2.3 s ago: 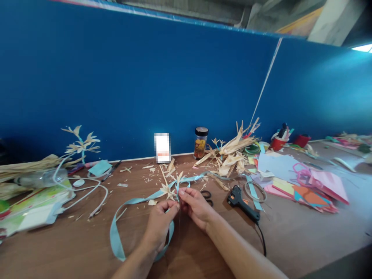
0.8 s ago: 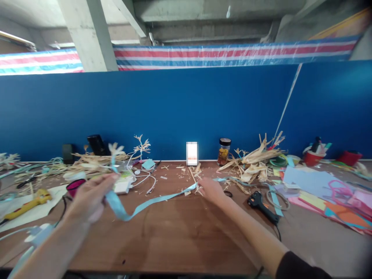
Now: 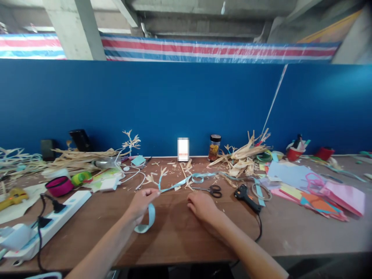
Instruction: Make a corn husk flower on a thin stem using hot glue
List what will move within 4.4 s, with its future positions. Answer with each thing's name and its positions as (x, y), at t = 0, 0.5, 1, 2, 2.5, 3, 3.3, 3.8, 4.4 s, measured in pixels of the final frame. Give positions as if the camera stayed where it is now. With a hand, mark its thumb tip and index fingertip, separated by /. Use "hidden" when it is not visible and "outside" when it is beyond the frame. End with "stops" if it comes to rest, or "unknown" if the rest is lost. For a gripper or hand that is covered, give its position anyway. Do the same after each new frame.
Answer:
corn husk flower on thin stem: (158, 183) (163, 188) (170, 186) (188, 189) (192, 185) stops
long light blue ribbon: (149, 221) (130, 215) (134, 209) (144, 212) (143, 209) (145, 208) stops
left hand: (161, 194)/(160, 195) (166, 196)/(165, 199) (172, 194)/(172, 197) (192, 200)/(191, 204) (194, 194)/(192, 199) (192, 196)/(190, 199) (192, 195)/(190, 198) stops
right hand: (190, 204)/(189, 202) (217, 193)/(213, 192) (215, 202)/(213, 200) (191, 199)/(190, 198) (191, 190)/(195, 194) (191, 191)/(193, 195) (191, 189)/(193, 194) stops

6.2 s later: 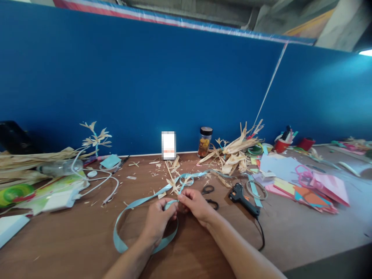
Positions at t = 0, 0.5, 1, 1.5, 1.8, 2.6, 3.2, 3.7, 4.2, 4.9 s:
left hand: (178, 203)/(177, 205) (180, 202)/(180, 205) (180, 204)/(179, 208) (179, 203)/(178, 206) (179, 203)/(178, 205) (175, 207)/(175, 208) (177, 208)/(173, 213) (182, 213)/(181, 218) (183, 209)/(182, 212) (182, 212)/(179, 212)
right hand: (179, 196)/(182, 202) (181, 195)/(181, 202) (180, 197)/(181, 199) (180, 194)/(180, 198) (180, 195)/(178, 199) (180, 199)/(180, 205) (180, 204)/(181, 210) (182, 205)/(182, 210) (182, 204)/(184, 206) (181, 204)/(180, 208)

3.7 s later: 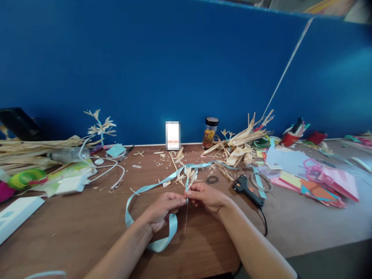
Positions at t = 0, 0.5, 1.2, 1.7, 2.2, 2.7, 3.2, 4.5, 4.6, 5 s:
corn husk flower on thin stem: (188, 183) (186, 182) (186, 182) (185, 181) (183, 182) (182, 182) (181, 181) (179, 183) stops
left hand: (187, 201)/(186, 205) (187, 197)/(187, 200) (186, 200)/(184, 200) (183, 191)/(183, 196) (181, 196)/(181, 192) (178, 197)/(177, 176) (178, 195)/(177, 175) (182, 193)/(181, 198) (183, 192)/(182, 198) (183, 193)/(183, 196)
right hand: (186, 193)/(187, 198) (187, 192)/(188, 194) (186, 192)/(185, 196) (185, 189)/(184, 191) (183, 191)/(182, 192) (183, 190)/(182, 191) (183, 189)/(182, 191) (183, 196)/(182, 187) (183, 195)/(182, 187) (184, 193)/(185, 186)

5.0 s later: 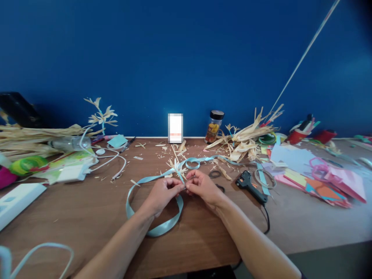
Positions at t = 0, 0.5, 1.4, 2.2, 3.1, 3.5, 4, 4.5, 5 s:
corn husk flower on thin stem: (180, 174) (178, 174) (184, 175) (181, 174) (185, 174) (188, 175) (186, 177) stops
left hand: (185, 186)/(185, 189) (183, 184)/(182, 189) (189, 191)/(185, 197) (185, 187)/(184, 190) (188, 189)/(187, 194) (187, 188)/(186, 195) (188, 195)/(187, 199) (189, 200)/(186, 204) (189, 195)/(184, 201)
right hand: (187, 186)/(188, 179) (186, 185)/(189, 180) (187, 184)/(189, 186) (185, 190)/(190, 194) (187, 183)/(188, 183) (188, 185)/(189, 183) (189, 188)/(187, 187) stops

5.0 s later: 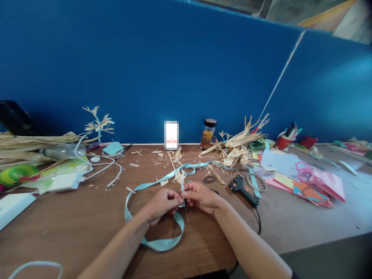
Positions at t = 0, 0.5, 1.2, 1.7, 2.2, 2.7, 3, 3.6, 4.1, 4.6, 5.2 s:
corn husk flower on thin stem: (182, 183) (181, 185) (179, 186) (178, 182) (177, 179) (177, 179) (177, 179) (176, 176) (174, 176) stops
black hot glue gun: (242, 190) (242, 190) (242, 190) (242, 190) (242, 190) (242, 190) (242, 190) (242, 190) (252, 179) (253, 177) (195, 197)
left hand: (185, 200)/(179, 206) (184, 200)/(178, 205) (183, 191)/(179, 198) (179, 188)/(179, 191) (177, 185)/(177, 188) (178, 185)/(179, 188) (178, 184)/(178, 187) (175, 182)/(174, 183) (174, 181)/(173, 184) stops
right hand: (184, 196)/(182, 194) (183, 197)/(183, 194) (179, 197)/(182, 195) (181, 193)/(182, 192) (179, 191)/(180, 196) (179, 191)/(181, 193) (178, 191)/(180, 192) (246, 180)/(245, 180) (251, 184)/(249, 177) (253, 179)/(241, 182) (199, 199)/(193, 211)

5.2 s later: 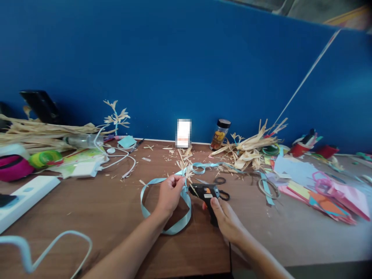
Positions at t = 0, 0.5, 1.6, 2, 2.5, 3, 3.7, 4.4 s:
right hand: (212, 198)/(205, 210) (211, 198)/(207, 211) (210, 201)/(209, 210) (209, 200)/(207, 208) (208, 198)/(207, 206) (207, 198)/(204, 198) (207, 196)/(206, 204) (208, 198)/(206, 202)

